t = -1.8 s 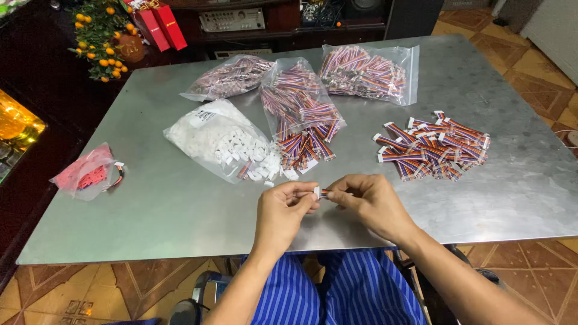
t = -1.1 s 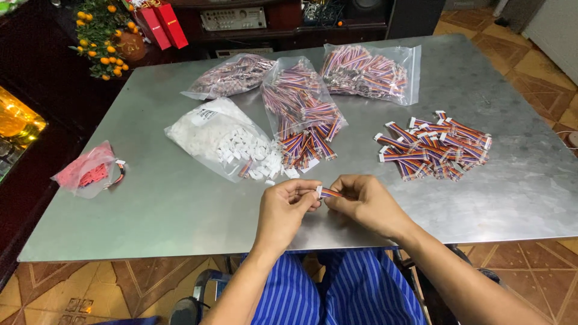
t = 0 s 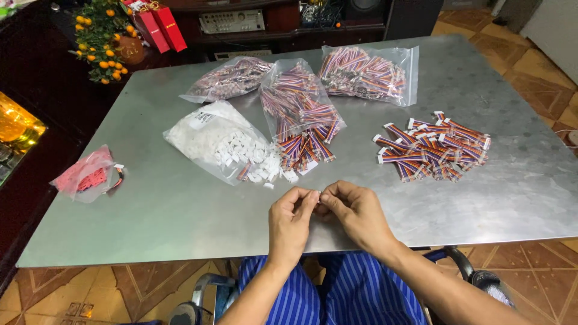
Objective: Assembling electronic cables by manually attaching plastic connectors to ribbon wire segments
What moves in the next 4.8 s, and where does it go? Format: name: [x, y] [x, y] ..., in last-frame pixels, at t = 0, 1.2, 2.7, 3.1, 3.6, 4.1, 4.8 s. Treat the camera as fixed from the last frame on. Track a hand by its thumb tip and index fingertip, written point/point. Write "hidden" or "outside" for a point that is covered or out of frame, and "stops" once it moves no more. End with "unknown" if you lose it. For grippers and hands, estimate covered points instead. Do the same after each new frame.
multicolored ribbon cable: [322, 198] [393, 144] stops
multicolored ribbon cable: hidden hidden [324, 186] [331, 200] [321, 212] [332, 226] [322, 215]
small white plastic connector: [319, 196] [372, 143] stops
left hand: [317, 192]/[323, 199] [295, 179]/[303, 177] [322, 211]/[323, 208] [329, 220]/[331, 218] [319, 196]/[314, 197] [326, 198]/[323, 203] [316, 196]/[311, 197]
right hand: [321, 196]/[319, 204] [367, 172]/[368, 169] [316, 204]/[318, 202] [324, 196]/[325, 199] [312, 204]/[319, 213] [319, 219]/[327, 224] [312, 203]/[325, 216]

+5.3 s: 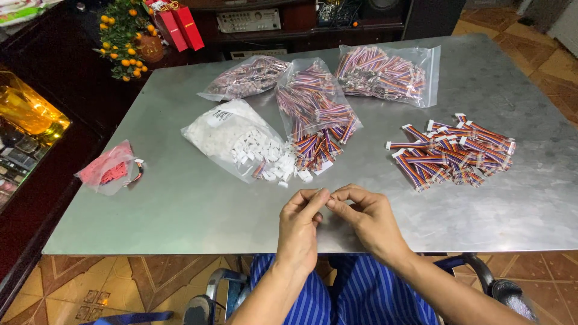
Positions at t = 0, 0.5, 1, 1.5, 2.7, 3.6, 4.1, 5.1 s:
multicolored ribbon cable: [328, 202] [343, 185] [338, 190] [339, 189] [337, 196] [339, 199] [336, 199] [333, 199]
small white plastic connector: [283, 184] [283, 184] [291, 186] [320, 188] [330, 194] [331, 196] [329, 197] [325, 196]
left hand: [326, 193]/[320, 197] [285, 193]/[278, 180] [291, 189]/[288, 188] [321, 191]/[322, 184] [325, 192]/[330, 183] [327, 201]/[331, 188] [327, 201]/[332, 190] [322, 190]/[328, 192]
right hand: [329, 203]/[327, 206] [344, 188]/[345, 193] [340, 193]/[340, 197] [342, 190]/[341, 197] [340, 196]/[339, 205] [337, 202]/[339, 209] [337, 201]/[335, 205] [329, 204]/[332, 202]

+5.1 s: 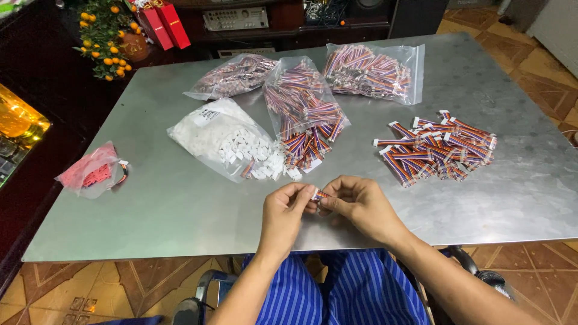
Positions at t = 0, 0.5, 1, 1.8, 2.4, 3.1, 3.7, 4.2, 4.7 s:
multicolored ribbon cable: hidden hidden hidden hidden [343, 130] [323, 187] [326, 189] [328, 196] [332, 207]
left hand: [312, 188]/[318, 190] [319, 190]/[320, 205] [313, 188]/[311, 206] [300, 182]/[302, 181] [300, 183]/[302, 182] [329, 204]/[331, 210] [329, 213]/[336, 216] [333, 217]/[337, 222] [326, 198]/[322, 189]
right hand: [320, 201]/[322, 200] [324, 195]/[323, 204] [319, 198]/[324, 208] [355, 148]/[356, 139] [349, 134]/[351, 144] [345, 175]/[330, 183] [323, 206]/[327, 206] [325, 202]/[323, 204] [325, 200]/[330, 208]

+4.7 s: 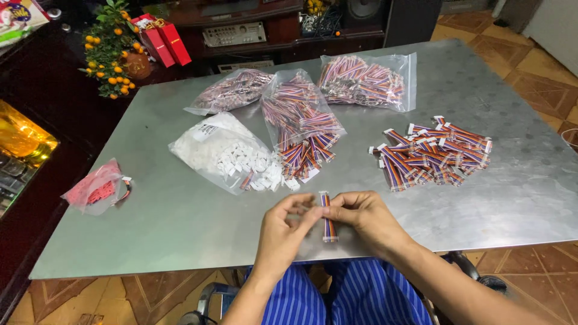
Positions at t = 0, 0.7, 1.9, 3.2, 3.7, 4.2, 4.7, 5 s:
multicolored ribbon cable: [328, 218] [317, 208] [330, 193] [324, 205] stops
small white plastic connector: hidden hidden [270, 190] [317, 203] stops
left hand: [321, 209]/[317, 200] [314, 200]/[313, 205] [276, 199]/[272, 197] [313, 202]/[316, 194] [313, 204]/[317, 195] [316, 209]/[319, 197] stops
right hand: [322, 211]/[327, 218] [319, 208]/[317, 213] [331, 196]/[332, 200] [329, 206]/[330, 213] [330, 205]/[333, 216] [330, 207]/[333, 216] [330, 211]/[333, 217] [326, 211]/[329, 216]

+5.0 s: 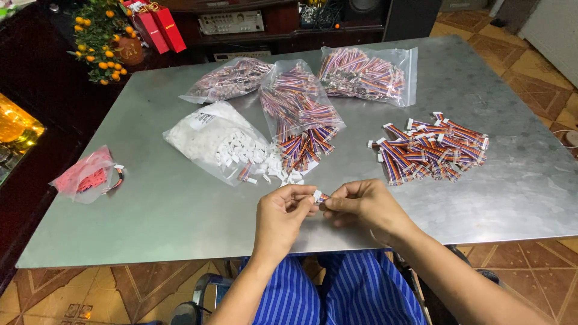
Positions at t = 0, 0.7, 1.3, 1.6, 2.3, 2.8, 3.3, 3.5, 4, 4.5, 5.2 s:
multicolored ribbon cable: [325, 199] [326, 198] [329, 197] [327, 195] [322, 196] [328, 196] [317, 197] [316, 198] [317, 197] [315, 198] [403, 153]
left hand: [311, 199]/[314, 190] [314, 199]/[317, 189] [314, 197]/[316, 187] [316, 198]/[317, 188] [312, 196]/[316, 187] [314, 195]/[315, 186] [312, 188]/[318, 192] [314, 189]/[319, 196] [308, 189]/[310, 205] [306, 189]/[309, 203] [286, 187]/[281, 184]
right hand: [325, 203]/[328, 208] [324, 203]/[327, 206] [327, 201]/[332, 204] [328, 200]/[331, 204] [323, 199]/[324, 202] [322, 200]/[325, 202] [312, 202]/[316, 202] [316, 195]/[316, 203] [314, 199]/[317, 208] [314, 202]/[314, 211] [332, 148]/[335, 142]

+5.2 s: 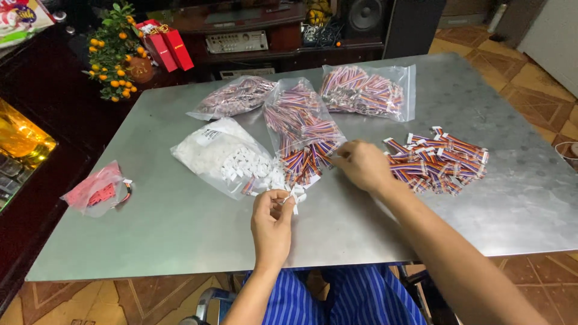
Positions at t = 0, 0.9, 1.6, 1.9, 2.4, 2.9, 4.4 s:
multicolored ribbon cable: [329, 157] [336, 198] [334, 216] [328, 227] [330, 235] [334, 242] [331, 200]
left hand: [291, 201]/[286, 198] [328, 221]/[329, 220] [332, 234]/[331, 242] [328, 214]/[325, 216] [327, 216]/[323, 220] [329, 216]/[328, 219] [305, 207]/[305, 202]
right hand: [336, 163]/[339, 156] [329, 213]/[330, 216] [329, 210]/[339, 219] [321, 217]/[331, 228] [319, 226]/[331, 235] [320, 232]/[322, 233] [334, 201]/[335, 206]

